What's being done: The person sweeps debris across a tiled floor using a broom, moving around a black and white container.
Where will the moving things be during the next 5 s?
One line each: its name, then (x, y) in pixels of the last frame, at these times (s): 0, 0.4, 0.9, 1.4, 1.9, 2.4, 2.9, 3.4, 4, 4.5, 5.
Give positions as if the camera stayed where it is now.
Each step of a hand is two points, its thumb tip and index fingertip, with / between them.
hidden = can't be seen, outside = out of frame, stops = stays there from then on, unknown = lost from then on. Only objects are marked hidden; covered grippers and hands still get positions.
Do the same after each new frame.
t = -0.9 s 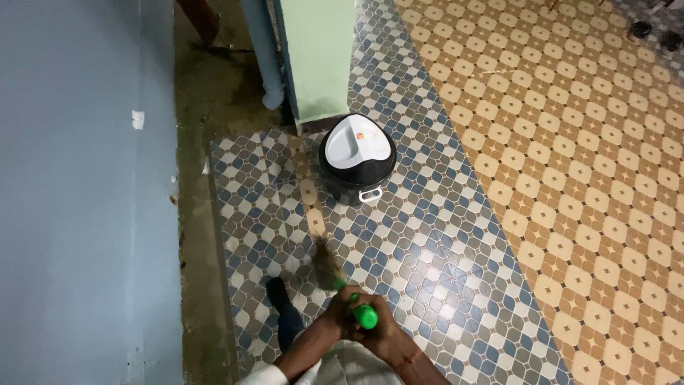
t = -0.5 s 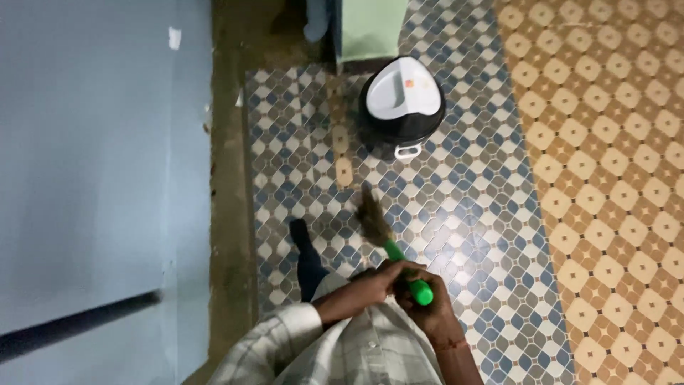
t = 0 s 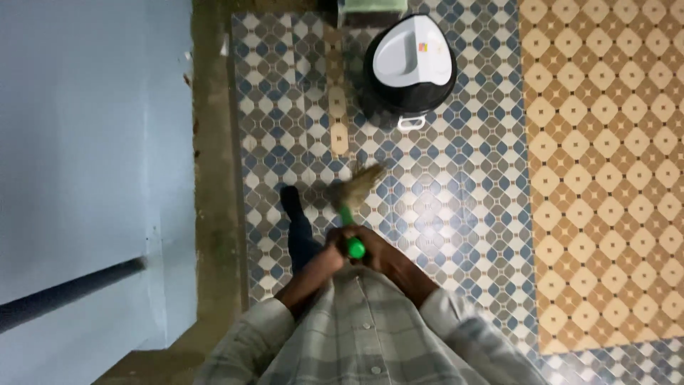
grass broom with green handle: (346, 215) (283, 190) (320, 177) (335, 169) (339, 183) (371, 220) (372, 237) (344, 264) (353, 277) (373, 282) (375, 297)
left hand: (360, 241)/(359, 228) (335, 224)/(332, 219) (357, 199)/(358, 208) (364, 196)/(366, 203) (373, 207)/(367, 214) (393, 238)/(387, 244) (381, 251)/(379, 258) (347, 275)/(347, 276) (363, 280)/(365, 284) (391, 293)/(391, 303) (389, 331)/(391, 315)
right hand: (345, 232)/(341, 237) (329, 235)/(318, 234) (356, 249)/(352, 216) (360, 232)/(362, 213) (371, 225)/(363, 218) (399, 264)/(389, 261) (386, 276)/(378, 281) (343, 298)/(337, 303) (374, 301)/(368, 305) (395, 297)/(392, 305) (392, 337)/(394, 337)

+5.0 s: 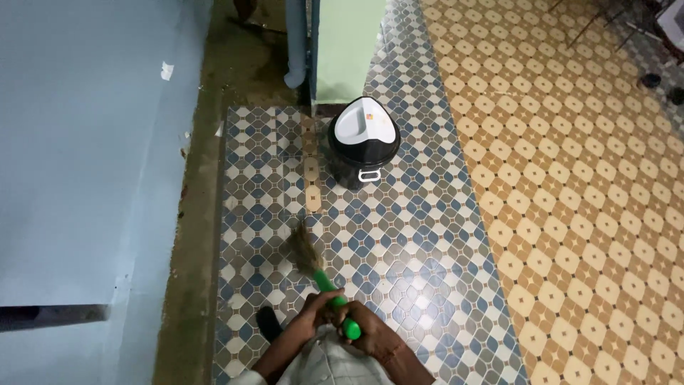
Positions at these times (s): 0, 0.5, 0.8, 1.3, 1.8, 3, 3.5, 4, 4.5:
grass broom with green handle: (321, 279) (329, 271) (338, 275) (338, 280) (297, 281) (322, 282) (257, 283) (298, 278) (275, 299)
left hand: (334, 309)/(337, 300) (338, 296)/(335, 296) (345, 298)/(338, 308) (350, 305)/(349, 313) (304, 296)/(309, 301) (329, 310)/(332, 290) (307, 303)/(299, 287) (312, 294)/(317, 279) (300, 290)/(309, 284)
right hand: (337, 317)/(339, 316) (332, 307)/(329, 308) (335, 309)/(332, 313) (337, 312)/(341, 298) (300, 307)/(298, 289) (333, 299)/(326, 293) (306, 319)/(286, 292) (319, 300)/(310, 283) (282, 315)/(272, 310)

